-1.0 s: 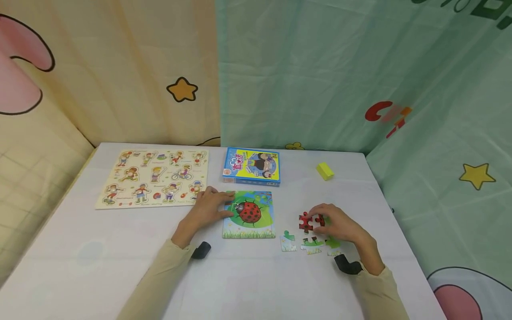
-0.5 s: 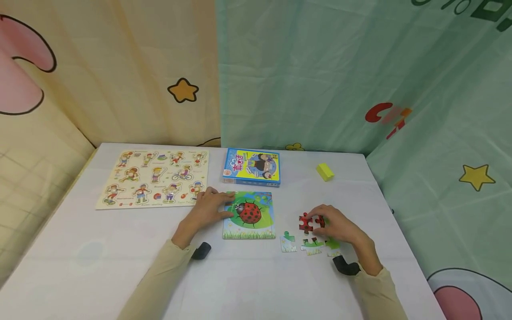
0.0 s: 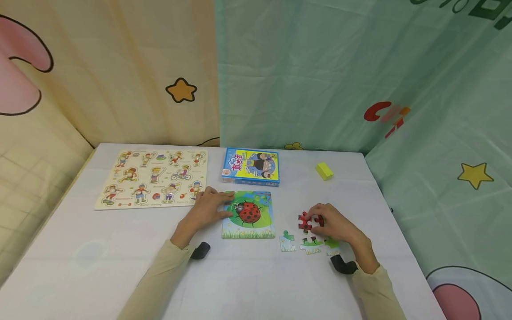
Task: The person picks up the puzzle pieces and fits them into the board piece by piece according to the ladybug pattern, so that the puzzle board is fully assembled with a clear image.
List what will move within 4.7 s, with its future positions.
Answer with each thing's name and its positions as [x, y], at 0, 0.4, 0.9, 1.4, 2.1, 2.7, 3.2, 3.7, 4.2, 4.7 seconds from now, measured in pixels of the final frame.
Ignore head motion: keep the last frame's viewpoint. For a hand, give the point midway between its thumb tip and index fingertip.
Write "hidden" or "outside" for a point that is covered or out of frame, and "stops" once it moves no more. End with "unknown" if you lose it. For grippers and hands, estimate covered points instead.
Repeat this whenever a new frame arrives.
red ladybug-body puzzle piece: [305, 221] [304, 220] [293, 215] [269, 211] [250, 212] stops
left hand: [232, 207] [232, 207] [232, 207] [232, 207] [232, 207] [234, 207] [238, 217] [237, 213] stops
right hand: [308, 227] [307, 224] [295, 220] [270, 217] [249, 217] [249, 217] [249, 218] [248, 217] [257, 213] [300, 211]

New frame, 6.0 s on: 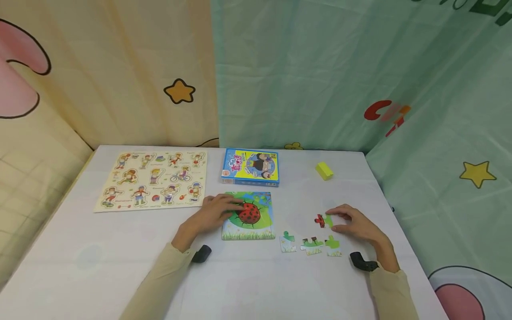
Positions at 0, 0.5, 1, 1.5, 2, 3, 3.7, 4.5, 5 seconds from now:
red and green puzzle piece: [324, 220] [322, 216] [303, 207] [280, 208] [266, 213] stops
left hand: [236, 214] [236, 213] [237, 213] [236, 213] [236, 214] [237, 213] [246, 217] stops
right hand: [328, 223] [326, 219] [306, 211] [284, 212] [270, 216] [264, 219] stops

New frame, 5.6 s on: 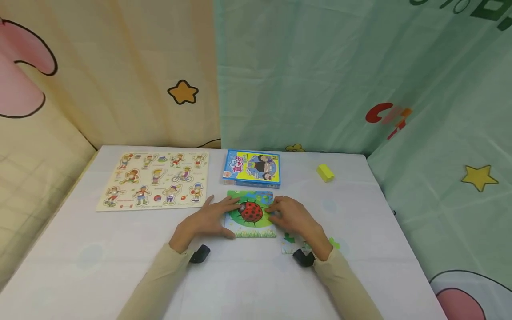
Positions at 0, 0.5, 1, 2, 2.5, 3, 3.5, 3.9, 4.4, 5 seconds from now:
pale corner puzzle piece with dark green tab: [289, 244] [289, 244] [288, 243] [287, 243] [276, 233] [262, 228] [241, 228] [236, 226] stops
right hand: [265, 217] [272, 219] [285, 245] [287, 246] [277, 240] [262, 233] [242, 232] [237, 230] stops

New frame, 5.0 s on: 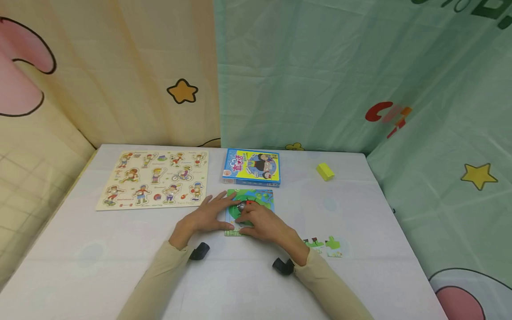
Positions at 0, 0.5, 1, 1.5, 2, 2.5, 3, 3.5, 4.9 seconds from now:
green and white puzzle piece with dark tips: [314, 244] [314, 244] [314, 244] [314, 243] [314, 243] [312, 244] [305, 239] [289, 231] [248, 226]
right hand: [235, 229] [235, 228] [242, 228] [282, 233] [309, 247] [311, 247] [305, 242] [290, 237] [249, 230]

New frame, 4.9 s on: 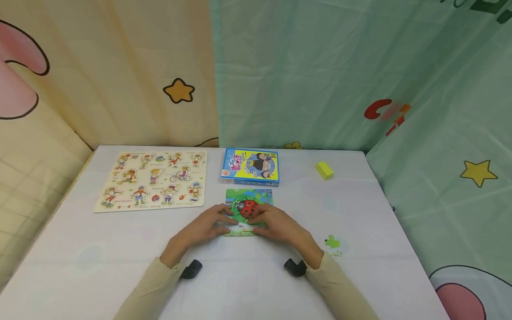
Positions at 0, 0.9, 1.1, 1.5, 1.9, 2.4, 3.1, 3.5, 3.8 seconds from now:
right hand: [249, 230] [248, 230] [248, 230] [250, 228] [260, 226] [301, 241] [336, 244] [338, 247] [337, 249]

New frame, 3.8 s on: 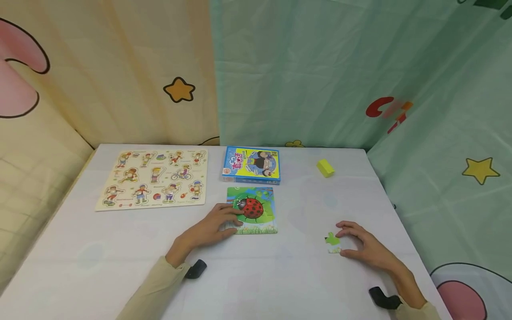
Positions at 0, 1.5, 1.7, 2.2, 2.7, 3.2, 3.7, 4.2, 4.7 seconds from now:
corner puzzle piece with lime green tab: [334, 243] [268, 222] stops
right hand: [338, 247] [272, 225] [271, 225] stops

